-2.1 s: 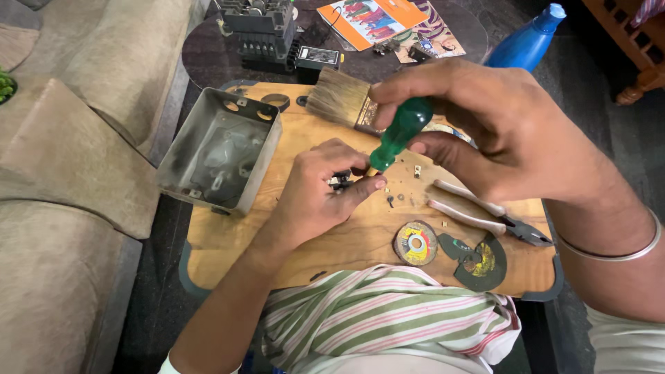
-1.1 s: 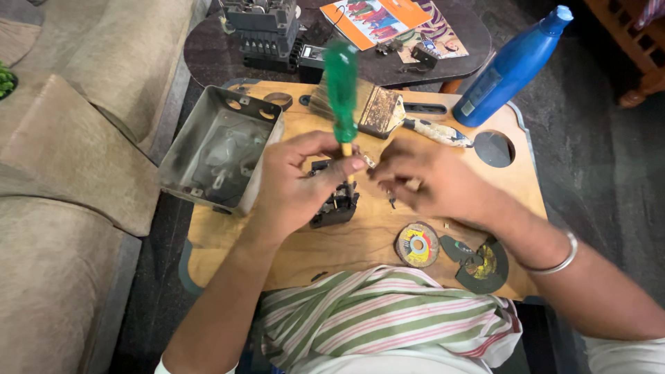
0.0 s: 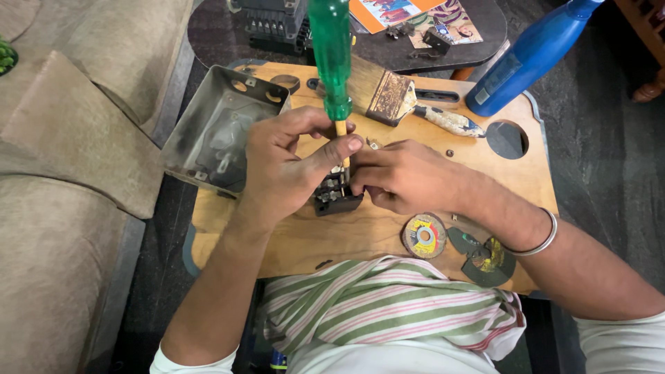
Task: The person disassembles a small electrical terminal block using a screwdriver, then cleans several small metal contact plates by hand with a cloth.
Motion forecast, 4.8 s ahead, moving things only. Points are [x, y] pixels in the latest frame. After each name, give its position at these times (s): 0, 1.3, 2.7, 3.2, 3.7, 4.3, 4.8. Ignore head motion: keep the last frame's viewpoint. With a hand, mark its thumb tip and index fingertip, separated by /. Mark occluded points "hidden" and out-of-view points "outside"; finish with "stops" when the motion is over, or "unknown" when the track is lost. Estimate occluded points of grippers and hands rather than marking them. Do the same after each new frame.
green-handled screwdriver: [337, 99] [381, 117] [389, 118] [394, 123] [392, 122] [407, 116] [403, 121]
small black terminal block: [337, 189] [344, 179] [347, 175] [345, 172] [344, 172] [355, 176] [355, 175]
left hand: [356, 142]/[348, 133] [388, 164]/[377, 151] [393, 163]/[375, 147] [399, 164]/[379, 153] [397, 166]/[373, 153] [403, 166]/[379, 156] [398, 162]/[382, 152]
right hand: [374, 196]/[359, 191] [392, 114]/[423, 57] [392, 111]/[395, 39] [381, 107]/[400, 45] [396, 113]/[419, 45] [412, 90]/[393, 39] [388, 117]/[402, 50]

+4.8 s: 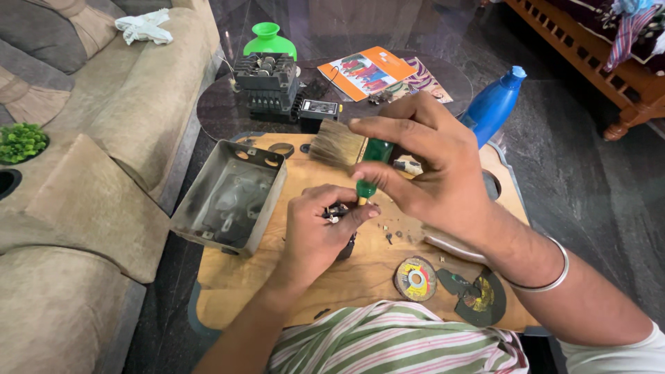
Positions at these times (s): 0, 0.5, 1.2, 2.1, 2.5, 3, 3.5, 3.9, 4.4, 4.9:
green-handled screwdriver: [369, 179] [351, 174] [311, 161] [325, 173] [416, 258] [417, 280] [419, 276] [411, 277] stops
left hand: [376, 209]/[361, 202] [364, 210]/[359, 199] [339, 192]/[328, 185] [347, 206]/[338, 193] [399, 265]/[399, 257] [397, 284]/[403, 274] [409, 280]/[408, 260] [444, 181]/[440, 180] [420, 177]/[425, 173] [416, 179]/[422, 175]
right hand: [358, 176]/[361, 126] [373, 178]/[368, 133] [362, 246]/[344, 237] [390, 235]/[379, 231] [458, 191]/[458, 177] [455, 185]/[458, 173] [447, 188]/[451, 177] [449, 184]/[453, 173] stops

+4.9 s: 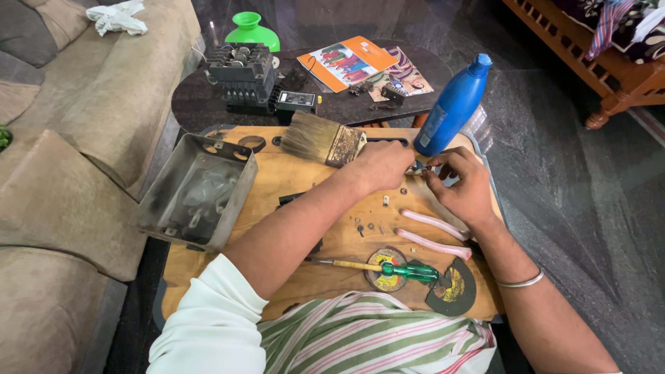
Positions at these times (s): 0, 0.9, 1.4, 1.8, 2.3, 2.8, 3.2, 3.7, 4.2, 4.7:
small metal screw: [426, 169] [428, 166] [426, 168] [425, 168] [433, 191] [429, 201] [427, 204] [425, 206] [424, 208] [418, 218]
left hand: [394, 172]/[401, 167] [398, 184]/[404, 182] [398, 189]/[404, 183] [412, 173]/[408, 169] [420, 195]/[422, 187] [416, 202]/[418, 191] [416, 205]/[418, 196] [413, 206]/[422, 205] [414, 205]/[420, 206] [408, 228]/[415, 216]
right hand: [428, 174]/[432, 165] [434, 170]/[438, 163] [432, 173]/[436, 165] [431, 173]/[436, 166] [439, 196]/[443, 185] [436, 208]/[436, 195] [434, 212]/[432, 197] [426, 220]/[421, 202] [425, 226]/[423, 201] [421, 232]/[418, 212]

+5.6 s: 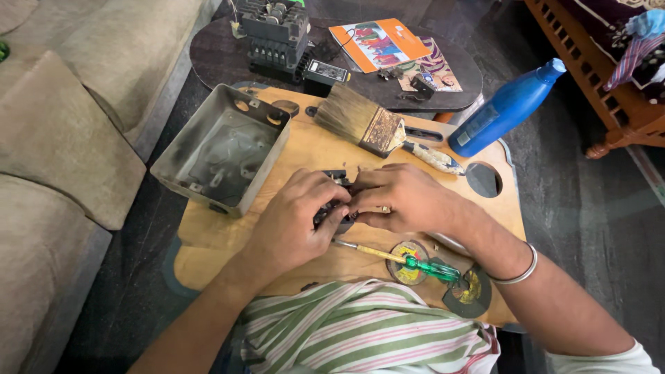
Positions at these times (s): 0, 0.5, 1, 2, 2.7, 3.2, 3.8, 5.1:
green-handled screwdriver: [408, 262] [408, 262] [408, 262] [408, 262] [408, 262] [408, 262] [408, 262] [419, 227]
left hand: [345, 211]/[344, 200] [333, 223]/[334, 206] [332, 225]/[333, 209] [334, 226]/[331, 207] [342, 231]/[337, 206] [339, 233]/[338, 205] [348, 225]/[339, 206] [348, 212]/[336, 207]
right hand: [363, 223]/[352, 210] [360, 227]/[344, 220] [369, 224]/[348, 225] [358, 227]/[344, 220] [360, 223]/[353, 215] [358, 224]/[353, 217] [357, 220]/[349, 214] [446, 239]/[435, 221]

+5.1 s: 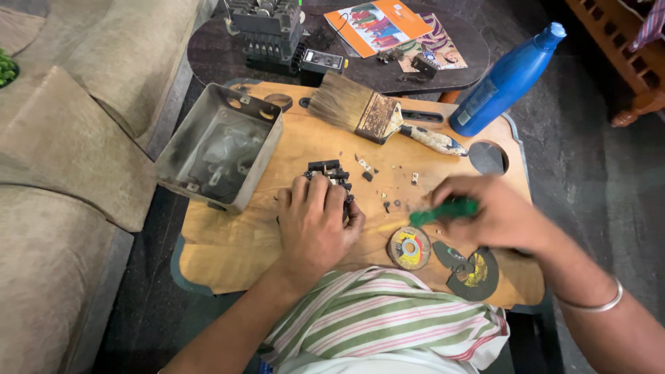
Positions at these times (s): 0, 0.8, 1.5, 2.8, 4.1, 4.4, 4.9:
green-handled screwdriver: [426, 216] [419, 132] [407, 139] [364, 136] [367, 146] [371, 145] [366, 145]
left hand: [351, 204]/[339, 200] [353, 207]/[342, 203] [354, 208]/[342, 202] [370, 182]/[359, 172] [373, 181]/[367, 173] [369, 177]/[366, 163] [365, 176]/[375, 170]
right hand: [455, 228]/[443, 210] [448, 115]/[457, 67] [435, 126]/[440, 72] [377, 139]/[370, 67] [373, 140]/[390, 72] [367, 141]/[387, 67] [384, 140]/[391, 72]

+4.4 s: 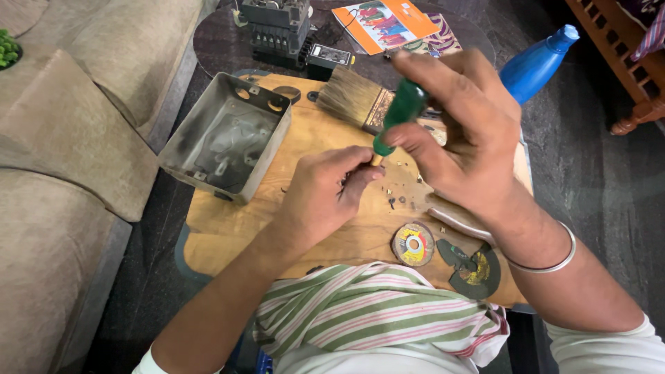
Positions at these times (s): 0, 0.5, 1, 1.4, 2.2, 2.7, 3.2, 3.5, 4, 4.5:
green-handled screwdriver: [390, 133] [385, 132] [387, 134] [393, 133] [390, 132] [392, 137] [392, 140] [397, 136] [396, 135] [406, 135]
left hand: [377, 170]/[375, 156] [374, 168]/[385, 163] [373, 174]/[379, 159] [374, 175]/[381, 158] [384, 179]/[379, 158] [379, 172]/[378, 158] [378, 173]/[384, 159] [379, 169]/[385, 151] [379, 170]/[386, 153] [389, 178]/[382, 163]
right hand: [380, 131]/[407, 56] [400, 130]/[410, 62] [378, 136]/[397, 71] [376, 140]/[400, 73] [386, 136]/[417, 70] [380, 153]/[405, 80] [401, 151]/[401, 84] [395, 148]/[407, 69] [400, 138]/[404, 76] [379, 151]/[411, 77]

